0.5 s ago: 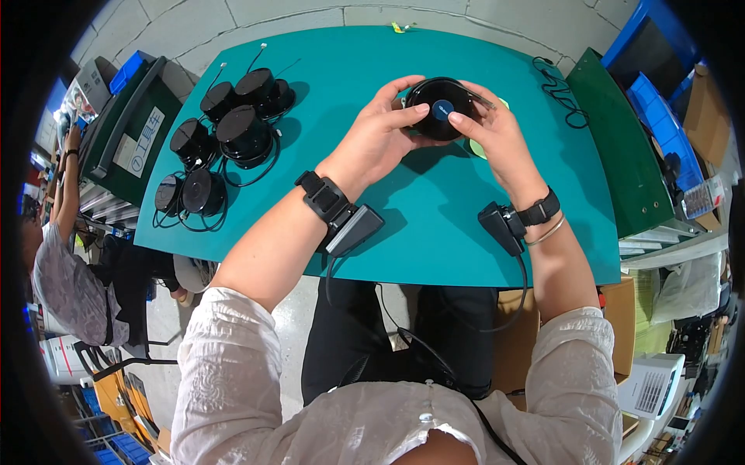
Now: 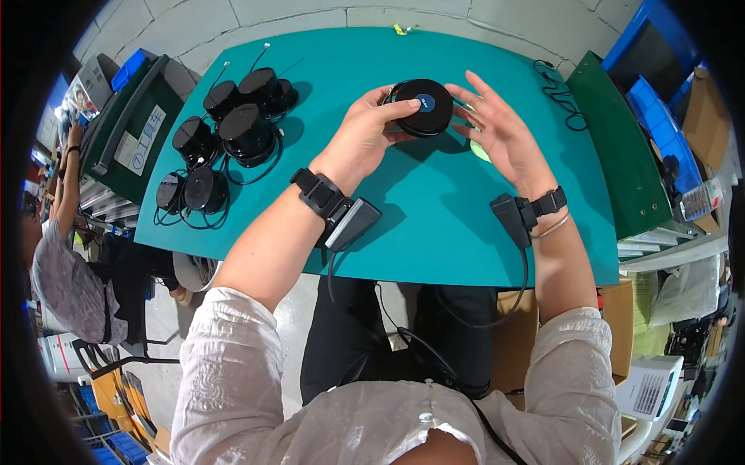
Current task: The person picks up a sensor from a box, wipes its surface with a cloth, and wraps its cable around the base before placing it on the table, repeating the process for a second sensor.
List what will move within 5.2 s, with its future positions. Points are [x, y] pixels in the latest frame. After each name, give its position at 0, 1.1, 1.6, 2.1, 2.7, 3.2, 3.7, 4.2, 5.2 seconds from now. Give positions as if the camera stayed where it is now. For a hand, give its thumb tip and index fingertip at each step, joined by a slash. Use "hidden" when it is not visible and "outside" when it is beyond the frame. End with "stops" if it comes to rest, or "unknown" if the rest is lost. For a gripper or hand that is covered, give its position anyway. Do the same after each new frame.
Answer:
round black sensor with blue label and cable: [421, 107] [441, 132] [442, 125] stops
left hand: [419, 102]/[418, 94] [430, 108]/[424, 108] [442, 121]/[436, 108] [440, 125]/[438, 100] [437, 127]/[439, 105] [437, 125]/[437, 106] [435, 119]/[430, 103] [429, 111]/[424, 101] [436, 118]/[431, 105]
right hand: [480, 104]/[464, 79] [450, 124]/[440, 99] [454, 117]/[449, 94] [453, 118]/[447, 95] [450, 123]/[445, 98] [450, 123]/[444, 97] [452, 118]/[456, 98] [447, 125]/[444, 101] [450, 120]/[444, 101]

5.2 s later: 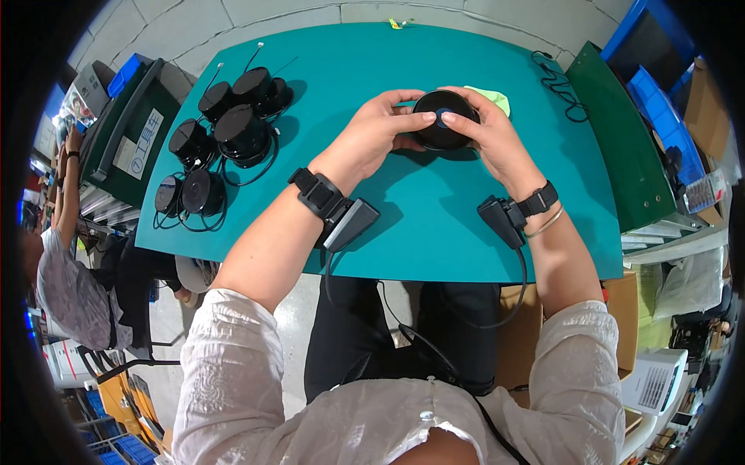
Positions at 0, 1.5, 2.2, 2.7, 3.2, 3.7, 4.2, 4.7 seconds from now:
round black sensor with blue label and cable: [443, 120] [444, 123] [651, 198] [603, 343] [577, 323] [568, 320] [580, 321] hidden
left hand: [432, 112]/[427, 99] [433, 112]/[428, 99] [416, 113]/[428, 113] [414, 112]/[420, 109] [418, 118]/[407, 107] [421, 116]/[409, 103] [423, 119]/[434, 116] [317, 70]/[307, 56]
right hand: [446, 113]/[440, 94] [446, 116]/[439, 95] [671, 203]/[666, 173] [607, 346]/[605, 341] [579, 322]/[580, 328] [573, 322]/[578, 327] [642, 312]/[648, 304] [570, 58]/[566, 42]

